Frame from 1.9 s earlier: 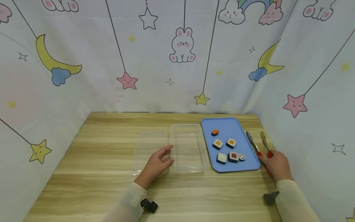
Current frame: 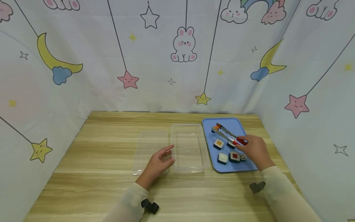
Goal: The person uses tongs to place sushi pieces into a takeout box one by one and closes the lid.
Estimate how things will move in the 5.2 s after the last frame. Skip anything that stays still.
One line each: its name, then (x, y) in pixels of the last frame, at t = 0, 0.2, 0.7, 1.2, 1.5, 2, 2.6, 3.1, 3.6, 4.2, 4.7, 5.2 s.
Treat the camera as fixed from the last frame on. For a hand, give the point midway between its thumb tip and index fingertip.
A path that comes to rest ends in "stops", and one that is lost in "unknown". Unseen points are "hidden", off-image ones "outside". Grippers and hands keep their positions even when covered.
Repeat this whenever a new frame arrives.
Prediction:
red-handled metal tongs: (233, 137) (230, 134) (205, 133) (194, 138) (194, 139) (196, 139) (229, 136) (238, 148) (238, 149) (240, 143) (224, 136) (201, 145)
orange roe-topped sushi: (216, 128) (211, 125) (187, 129) (177, 136) (178, 138) stops
square sushi with orange center: (219, 144) (219, 144) (219, 144) (219, 144) (219, 144) (219, 144) (219, 144) (219, 144) (219, 144) (220, 135) (203, 130) (182, 144)
right hand: (232, 141) (229, 138) (207, 137) (195, 140) (194, 141) (197, 141) (229, 139) (239, 151) (239, 152) (241, 146) (225, 139) (203, 146)

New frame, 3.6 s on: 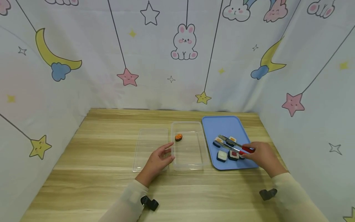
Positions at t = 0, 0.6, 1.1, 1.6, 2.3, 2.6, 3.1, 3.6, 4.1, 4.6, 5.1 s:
red-handled metal tongs: (237, 147) (240, 141) (224, 134) (201, 143) (200, 144) (219, 137) (252, 149) (251, 151) (249, 146) (232, 136) (205, 148)
square sushi with orange center: (218, 142) (220, 134) (202, 128) (181, 142) stops
square sushi with orange center: (232, 140) (232, 140) (232, 140) (232, 140) (232, 140) (232, 140) (232, 140) (232, 142) (230, 135) (210, 128) (184, 147)
right hand: (238, 151) (240, 144) (225, 138) (202, 144) (201, 145) (217, 140) (250, 151) (250, 154) (249, 149) (233, 141) (208, 150)

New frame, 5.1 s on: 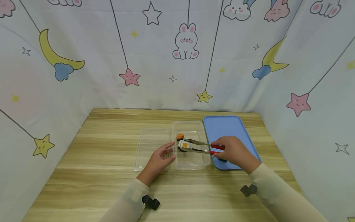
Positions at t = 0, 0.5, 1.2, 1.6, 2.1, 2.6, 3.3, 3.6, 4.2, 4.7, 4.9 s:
red-handled metal tongs: (206, 148) (202, 153) (242, 145) (264, 165) (259, 166) (256, 155) (216, 135) (208, 134) (209, 134) (246, 144) (260, 156)
square sushi with orange center: (185, 146) (183, 154) stops
square sushi with red center: (235, 155) (235, 155) (235, 155) (235, 155) (236, 154) (232, 143) (194, 132) (189, 134) stops
right hand: (209, 150) (204, 153) (241, 148) (263, 168) (259, 169) (255, 158) (217, 137) (209, 135) (209, 135) (245, 146) (259, 157)

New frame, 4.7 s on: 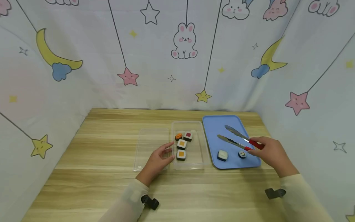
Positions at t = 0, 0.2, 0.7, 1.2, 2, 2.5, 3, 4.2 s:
red-handled metal tongs: (245, 143) (259, 155) (265, 165) (260, 158) (213, 144) (207, 144) (218, 140) (246, 165)
small round sushi roll: (242, 155) (242, 155) (243, 154) (239, 146) (193, 143) (189, 146) stops
right hand: (244, 145) (258, 156) (264, 167) (260, 160) (215, 145) (208, 145) (219, 142) (248, 168)

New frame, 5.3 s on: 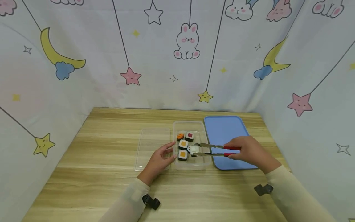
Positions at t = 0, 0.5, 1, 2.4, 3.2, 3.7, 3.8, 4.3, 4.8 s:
red-handled metal tongs: (221, 150) (211, 149) (231, 134) (271, 156) stops
clear plastic lid: (153, 149) (153, 149) (153, 149) (153, 149) (153, 149) (153, 148) (154, 148) (152, 143) (158, 129)
square sushi with pale center: (195, 150) (194, 159) stops
left hand: (173, 148) (173, 148) (173, 148) (164, 142) (145, 140) (145, 140) (145, 140) (138, 135) (144, 125)
right hand: (222, 151) (213, 149) (231, 137) (248, 136) (156, 144) (156, 143) (156, 143) (155, 141) (170, 126)

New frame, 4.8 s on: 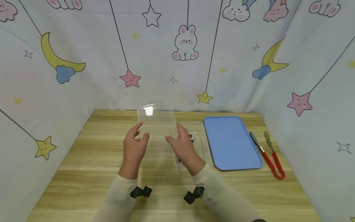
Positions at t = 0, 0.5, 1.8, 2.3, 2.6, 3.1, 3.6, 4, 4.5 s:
clear plastic lid: (158, 130) (176, 120) (189, 125) (191, 135) (191, 141) stops
left hand: (143, 127) (157, 119) (164, 126) (169, 141) (171, 147) (172, 149) (176, 153) (176, 153) (186, 138)
right hand: (169, 127) (190, 120) (206, 124) (203, 133) (203, 139) (201, 142) (199, 144) (200, 145) (191, 137)

